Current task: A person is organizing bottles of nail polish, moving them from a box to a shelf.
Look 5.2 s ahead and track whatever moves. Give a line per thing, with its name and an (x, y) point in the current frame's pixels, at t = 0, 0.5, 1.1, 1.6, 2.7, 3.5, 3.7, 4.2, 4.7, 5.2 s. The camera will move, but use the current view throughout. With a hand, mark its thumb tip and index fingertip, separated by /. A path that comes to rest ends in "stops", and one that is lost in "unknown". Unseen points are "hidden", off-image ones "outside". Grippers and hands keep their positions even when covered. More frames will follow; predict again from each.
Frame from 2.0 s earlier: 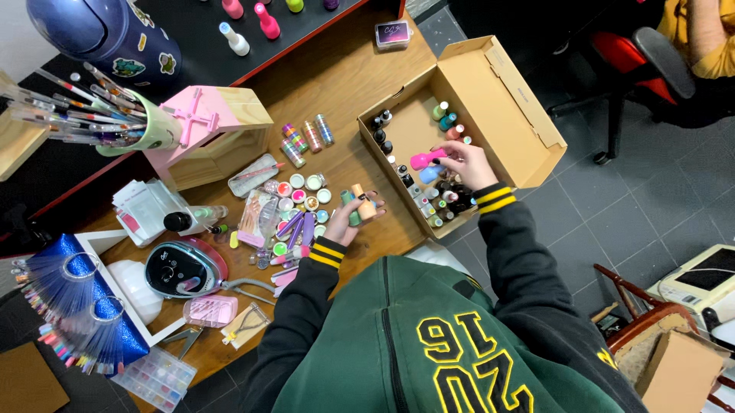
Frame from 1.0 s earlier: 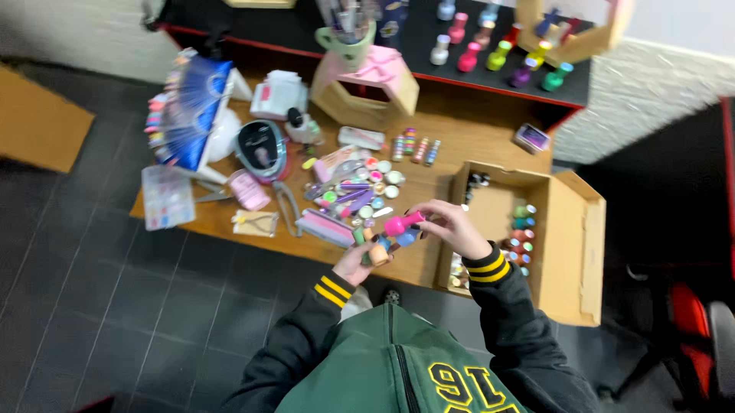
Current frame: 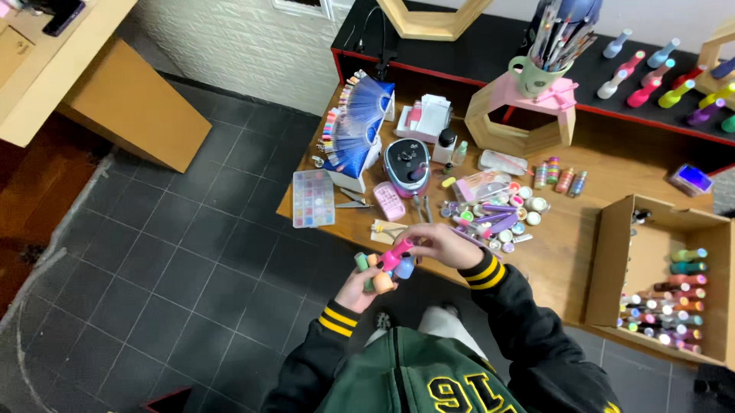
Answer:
periwinkle blue nail polish bottle: (404, 266) (388, 211) (447, 109) (455, 79) (482, 43) (477, 19) stops
hot pink nail polish bottle: (395, 255) (374, 214) (387, 161) (401, 115) (416, 78) (441, 50) (470, 44) (474, 51) (470, 44) (470, 44)
peach nail polish bottle: (381, 279) (360, 237) (378, 178) (389, 125) (403, 84) (414, 74) (414, 76) (416, 78) (415, 63) (432, 47)
sage green nail polish bottle: (364, 268) (345, 230) (363, 175) (376, 125) (392, 87) (404, 76) (404, 79) (403, 81) (402, 70) (402, 69)
left hand: (383, 264)/(380, 258) (362, 225)/(361, 218) (376, 171)/(378, 169) (392, 117)/(393, 120) (408, 79)/(407, 80) (420, 69)/(416, 73) (416, 69)/(415, 74) (413, 74)/(414, 76) (419, 65)/(412, 69) (415, 61)/(416, 59)
right hand: (405, 250)/(395, 241) (396, 197)/(388, 181) (458, 101)/(464, 94) (463, 68)/(473, 63) (483, 37)/(493, 22) (442, 45)/(450, 33) (470, 41)/(478, 30) (473, 51)/(479, 38) (426, 66)/(428, 56) (433, 54)/(431, 48)

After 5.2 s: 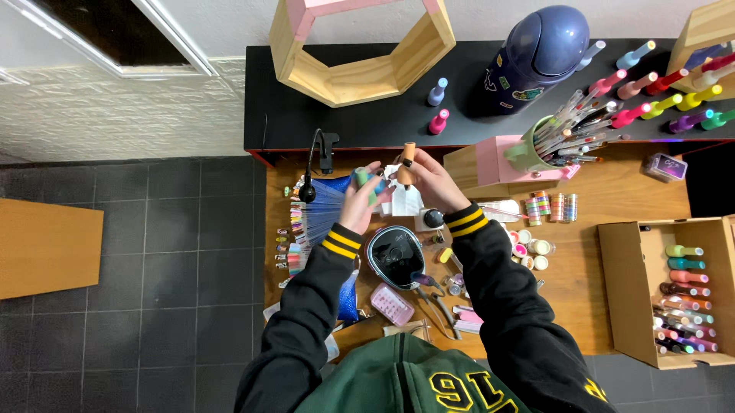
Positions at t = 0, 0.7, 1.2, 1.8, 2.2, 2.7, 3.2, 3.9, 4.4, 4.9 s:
peach nail polish bottle: (407, 166) (412, 103) (411, 109) stops
turquoise blue nail polish bottle: (376, 186) (371, 184) (371, 175) (383, 165) (383, 157) (388, 127) stops
sage green nail polish bottle: (365, 185) (357, 190) (355, 181) (365, 178) (364, 176) (356, 176) (368, 162) (363, 123) (366, 107) (368, 111)
left hand: (381, 174)/(377, 162) (373, 183)/(366, 179) (371, 173)/(370, 168) (385, 172)/(381, 167) (382, 176)/(370, 164) (357, 168)/(359, 164) (375, 172)/(365, 153) (370, 136)/(358, 115) (368, 115)/(362, 95) (370, 122)/(358, 100)
right hand: (405, 165)/(398, 156) (414, 103)/(417, 96) (416, 112)/(415, 96) (381, 155)/(377, 145) (388, 145)/(381, 131) (392, 125)/(383, 102) (375, 154)/(369, 140) (419, 199)/(431, 173) (453, 245)/(459, 228) (456, 252)/(461, 236)

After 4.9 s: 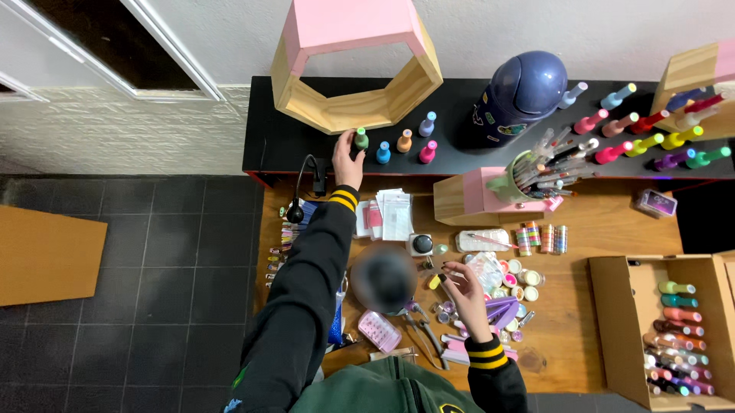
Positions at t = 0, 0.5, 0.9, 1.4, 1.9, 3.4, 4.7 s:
black nail polish bottle: hidden hidden hidden hidden hidden (693, 343) (389, 222)
metallic gold nail polish bottle: hidden hidden hidden hidden hidden (605, 337) (356, 294)
metallic rose gold nail polish bottle: hidden hidden hidden hidden hidden (593, 329) (340, 302)
left hand: (363, 151)/(353, 130) (406, 264)/(405, 245) (445, 326)/(448, 315) (508, 344)/(510, 330) (540, 343)/(543, 330) (613, 346)/(610, 333) (368, 301)/(360, 283)
right hand: (440, 279)/(446, 264) (487, 309)/(495, 299) (619, 352)/(625, 345) (653, 340)/(661, 330) (676, 345)/(679, 334) (713, 337)/(697, 340) (397, 216)/(394, 211)

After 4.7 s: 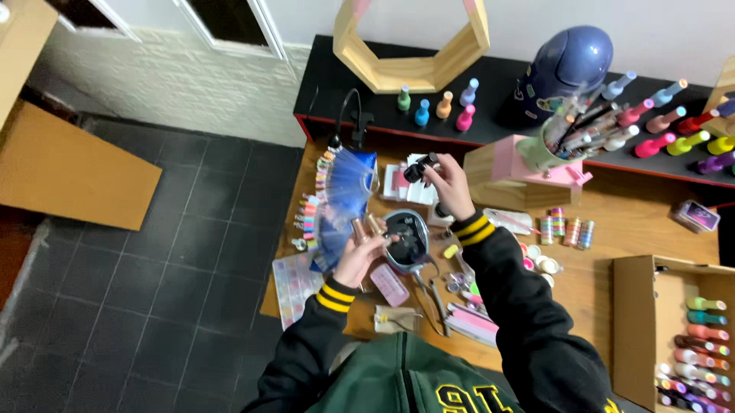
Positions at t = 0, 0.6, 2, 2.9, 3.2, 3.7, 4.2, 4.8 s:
black nail polish bottle: (418, 170) (395, 114) (386, 110) stops
metallic gold nail polish bottle: (377, 229) (350, 206) (395, 188) (440, 69) outside outside outside outside
metallic rose gold nail polish bottle: (361, 233) (331, 209) (372, 193) (374, 173) (366, 115) (356, 47) outside outside
left hand: (386, 237)/(382, 221) (350, 213)/(347, 206) (397, 201)/(388, 182) (380, 171)/(384, 168) (364, 117)/(382, 111) (350, 41)/(373, 41) (387, 17)/(390, 0) outside
right hand: (426, 166)/(424, 162) (391, 114)/(393, 103) (399, 177)/(398, 172) (439, 65)/(455, 40) outside outside outside (441, 69)/(445, 47)

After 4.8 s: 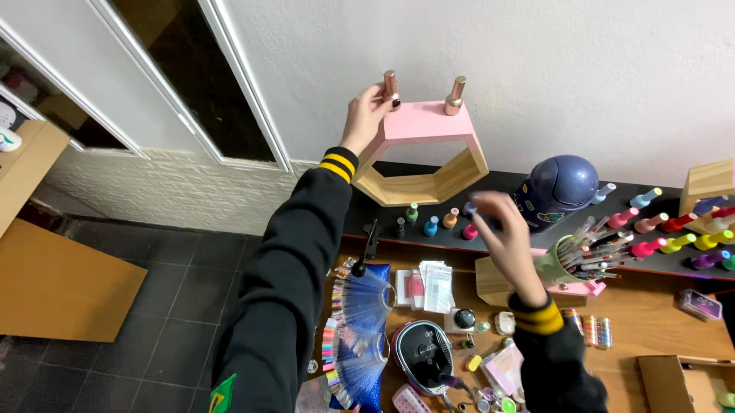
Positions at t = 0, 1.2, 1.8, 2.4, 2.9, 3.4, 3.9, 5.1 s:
pink and white nail polish bottle: hidden hidden hidden outside outside (556, 350) (446, 137) (414, 93)
dark brown nail polish bottle: hidden hidden outside outside outside (497, 366) (382, 308) (340, 183)
left hand: (398, 101)/(391, 84) (501, 308)/(508, 313) outside outside outside (521, 371)/(506, 364) (384, 315)/(392, 306) (346, 194)/(356, 183)
right hand: (469, 215)/(472, 197) (630, 407)/(632, 398) outside outside outside (562, 352)/(563, 324) (449, 128)/(450, 114) (424, 105)/(430, 78)

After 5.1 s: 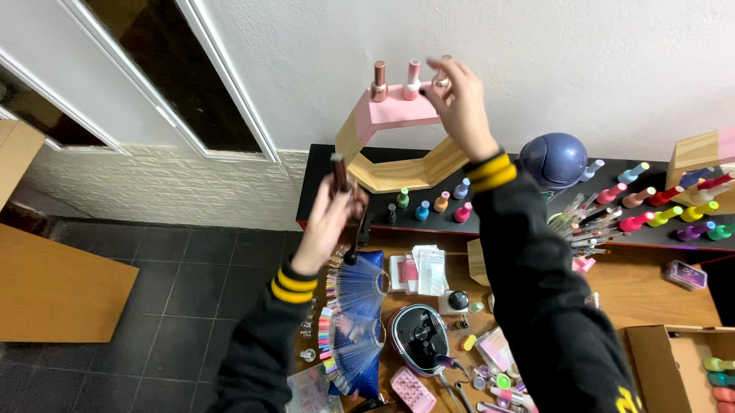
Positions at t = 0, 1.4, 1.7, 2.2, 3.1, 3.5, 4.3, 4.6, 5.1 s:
dark brown nail polish bottle: (340, 179) (391, 98) (395, 98) hidden hidden hidden hidden hidden hidden
left hand: (346, 190)/(355, 178) (392, 116)/(380, 100) (394, 125)/(381, 107) (486, 322)/(487, 306) outside/(629, 410) outside outside outside outside
right hand: (422, 93)/(427, 65) (534, 338)/(532, 324) (541, 343)/(537, 331) (630, 380)/(631, 370) outside outside (732, 409)/outside outside outside

